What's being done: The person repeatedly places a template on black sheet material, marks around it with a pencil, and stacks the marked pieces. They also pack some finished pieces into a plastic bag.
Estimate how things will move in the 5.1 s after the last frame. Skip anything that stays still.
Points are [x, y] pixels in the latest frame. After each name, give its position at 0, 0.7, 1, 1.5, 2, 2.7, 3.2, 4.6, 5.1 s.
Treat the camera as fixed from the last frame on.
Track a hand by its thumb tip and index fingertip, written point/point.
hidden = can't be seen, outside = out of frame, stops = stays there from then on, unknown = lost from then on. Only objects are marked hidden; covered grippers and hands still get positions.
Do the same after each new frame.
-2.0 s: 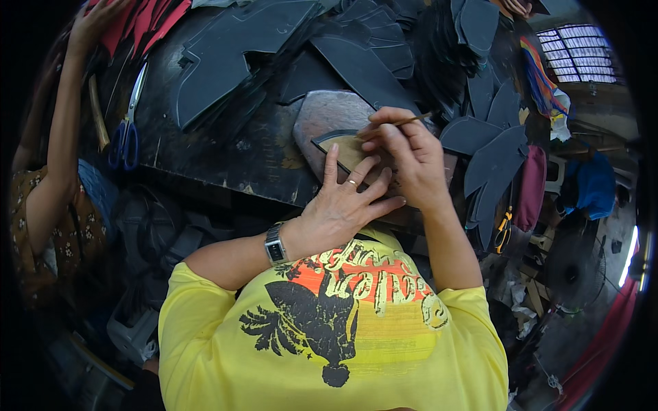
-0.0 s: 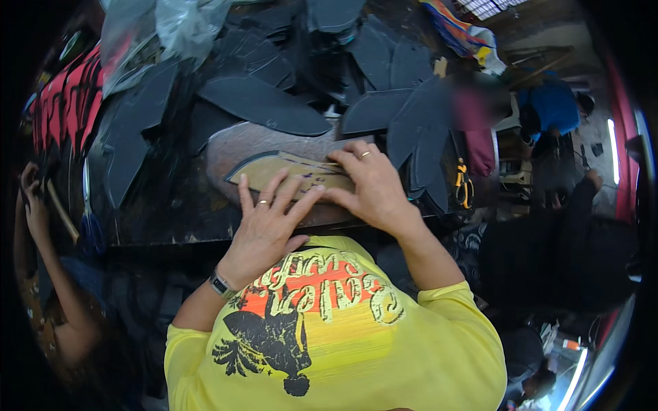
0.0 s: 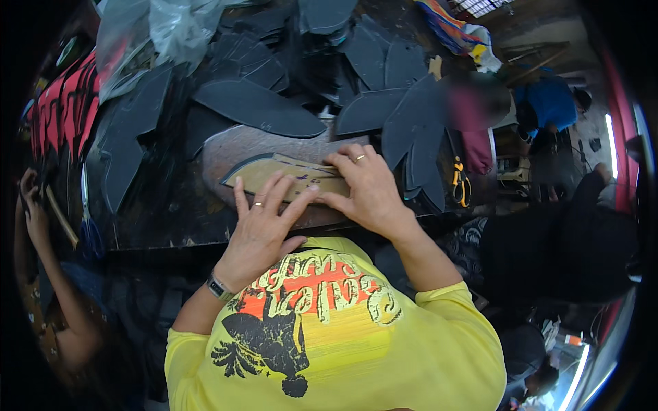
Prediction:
tan cardboard template: [290, 178] [394, 102] [396, 107] [317, 127] [274, 164] [275, 172] stops
thin marking pencil: [308, 164] [341, 147] [357, 140] [384, 127] hidden hidden hidden hidden hidden
black leaf-shaped piece: [257, 159] [383, 118] [391, 113] stops
black leaf-shaped piece: [259, 108] [259, 108] [266, 110] [241, 154] [289, 194] [245, 143] [248, 147] stops
left hand: [300, 239]/[314, 188] [263, 138]/[268, 110] [283, 117]/[286, 96] [310, 182]/[321, 159] [285, 220]/[290, 193] [246, 183]/[239, 148] [290, 225]/[288, 181] [298, 227]/[297, 186] [297, 228]/[300, 187]
right hand: [326, 191]/[330, 158] [434, 109]/[436, 102] [437, 129]/[437, 119] [369, 145]/[361, 129] [314, 169]/[310, 147] [317, 177]/[311, 153] stops

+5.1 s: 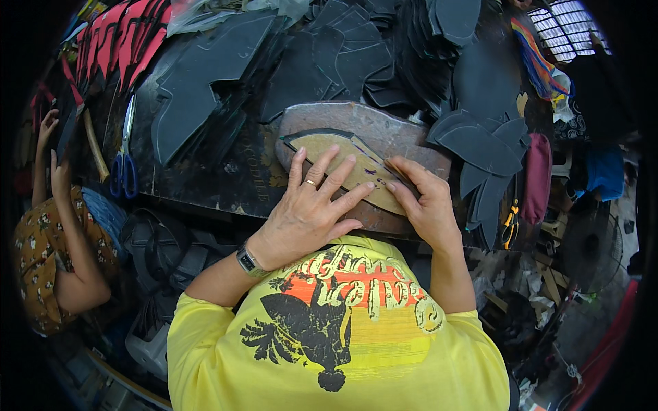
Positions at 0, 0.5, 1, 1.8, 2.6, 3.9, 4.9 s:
thin marking pencil: hidden [408, 171] [415, 190] [446, 200] [455, 199] [410, 182] [409, 162]
left hand: [354, 227]/[371, 188] [349, 228]/[370, 194] [340, 237]/[372, 204] [338, 234]/[375, 202] [337, 233]/[378, 203] [341, 234]/[379, 202] [345, 234]/[380, 202]
right hand: [392, 184]/[392, 160] [404, 196]/[405, 169] [412, 202]/[413, 185] [457, 197]/[445, 192] [440, 196]/[429, 196] [400, 176]/[397, 171] [388, 166]/[387, 160]

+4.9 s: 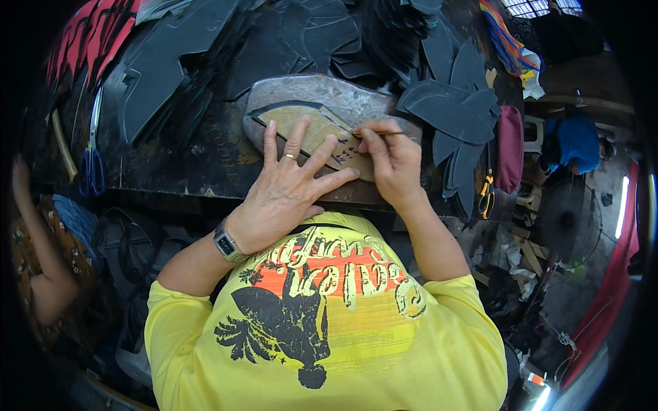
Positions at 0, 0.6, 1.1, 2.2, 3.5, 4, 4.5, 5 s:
tan cardboard template: [319, 136] [308, 131] [299, 126] [449, 115] hidden hidden [482, 181] [482, 181]
thin marking pencil: [380, 133] [349, 129] [342, 113] hidden hidden hidden hidden hidden
black leaf-shaped piece: [301, 104] [297, 104] [294, 104] [424, 131] [444, 123] [435, 158] hidden hidden
large stack of black pieces: [460, 142] [460, 142] [460, 142] [460, 142] [453, 143] [457, 149] [477, 165] [281, 135]
small stack of black pieces: hidden hidden hidden [456, 64] [456, 64] [456, 64] [450, 75] [444, 86]
right hand: [359, 138]/[358, 132] [340, 126]/[339, 123] [326, 116]/[326, 111] [468, 134]/[466, 117] [470, 135]/[480, 126] [474, 143]/[470, 131] [474, 187]/[486, 159] [432, 104]/[461, 90]

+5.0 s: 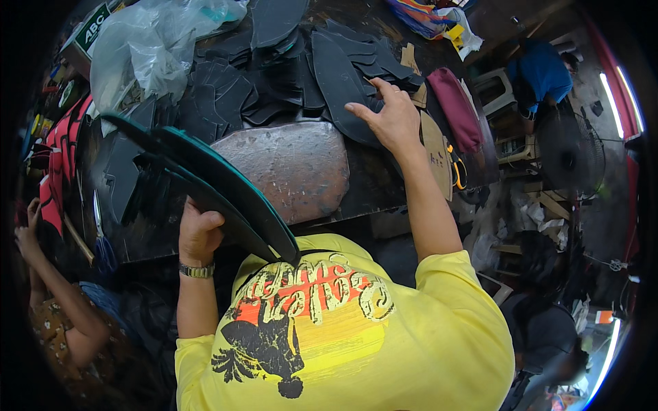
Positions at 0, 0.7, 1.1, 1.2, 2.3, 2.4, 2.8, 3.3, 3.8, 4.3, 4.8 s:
large stack of black pieces: [211, 190] [241, 167] [236, 165] [233, 163] [283, 163] [275, 166] [260, 163] [250, 169] [245, 173] [256, 169] [372, 45]
small stack of black pieces: [344, 87] [369, 83] hidden hidden hidden hidden hidden hidden hidden hidden hidden
left hand: [215, 222]/[217, 177] [238, 180]/[240, 161] [264, 200]/[254, 173] [261, 198]/[252, 172] [255, 191]/[268, 127] [249, 201]/[259, 137] [242, 189]/[247, 136] [236, 201]/[204, 156] [245, 198]/[214, 153] [235, 195]/[226, 152] [214, 197]/[200, 170]
right hand: [346, 108]/[371, 81] [369, 114]/[370, 95] [269, 218]/[283, 184] [268, 220]/[278, 187] [339, 146]/[336, 118] [317, 158]/[308, 136] [295, 175]/[282, 126] [288, 182]/[286, 121] [294, 179]/[277, 124] [291, 181]/[262, 137] [378, 76]/[376, 56]

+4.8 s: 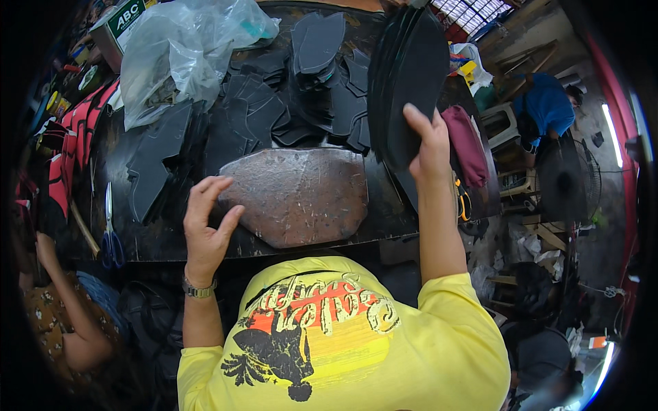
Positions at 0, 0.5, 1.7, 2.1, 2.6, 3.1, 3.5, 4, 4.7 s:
large stack of black pieces: [407, 87] [357, 81] [356, 94] stops
stack of black leaf-shaped pieces: [406, 190] [406, 190] [416, 183] [375, 186] [277, 186] [279, 164] [271, 157] [277, 149] [257, 164]
left hand: [238, 209]/[229, 181] [266, 215]/[264, 195] [368, 239]/[380, 221] [367, 214]/[361, 183] [260, 194]/[276, 151] [253, 192]/[265, 130] [255, 186]/[255, 129] [257, 183]/[262, 139] [266, 236]/[265, 217]
right hand: [405, 113]/[403, 94] [349, 78]/[373, 71] [407, 190]/[416, 176] [376, 208]/[379, 182] [390, 172]/[388, 152] [432, 158]/[432, 149] [426, 160]/[440, 143] [434, 156]/[439, 144] [372, 205]/[369, 195]

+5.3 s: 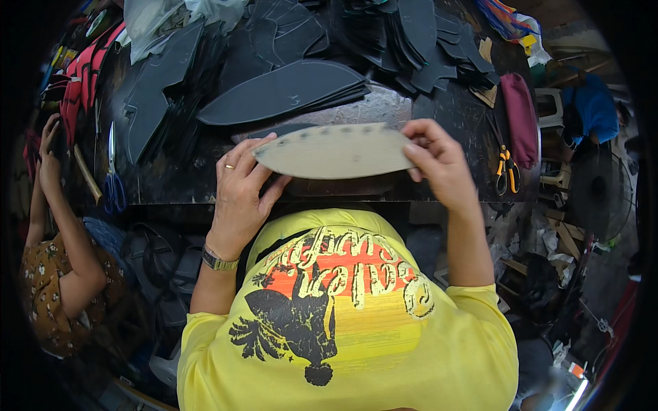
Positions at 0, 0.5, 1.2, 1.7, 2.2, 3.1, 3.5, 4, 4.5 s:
thin marking pencil: hidden hidden hidden hidden hidden hidden [458, 144] [398, 137] hidden
black leaf-shaped piece: [288, 128] [332, 175] [324, 178] [327, 179] [322, 180] [321, 181] [327, 182] [327, 180] [323, 176]
cream template with holes: [334, 151] [321, 148] [318, 153] [324, 154] [322, 155] [321, 155] [322, 154] [323, 153] [317, 152]
left hand: [282, 179]/[281, 157] [316, 199]/[325, 179] [339, 219]/[357, 178] [332, 220]/[351, 180] [325, 221]/[347, 183] [327, 223]/[352, 183] [327, 219]/[353, 179] [331, 216]/[354, 176] [335, 214]/[359, 176]
right hand: [407, 147]/[403, 134] [386, 153]/[382, 133] [385, 158]/[380, 137] [393, 167]/[391, 145] [395, 172]/[393, 155] [393, 174]/[388, 157] [469, 130]/[444, 123] [388, 140]/[383, 131] [376, 141]/[370, 129]

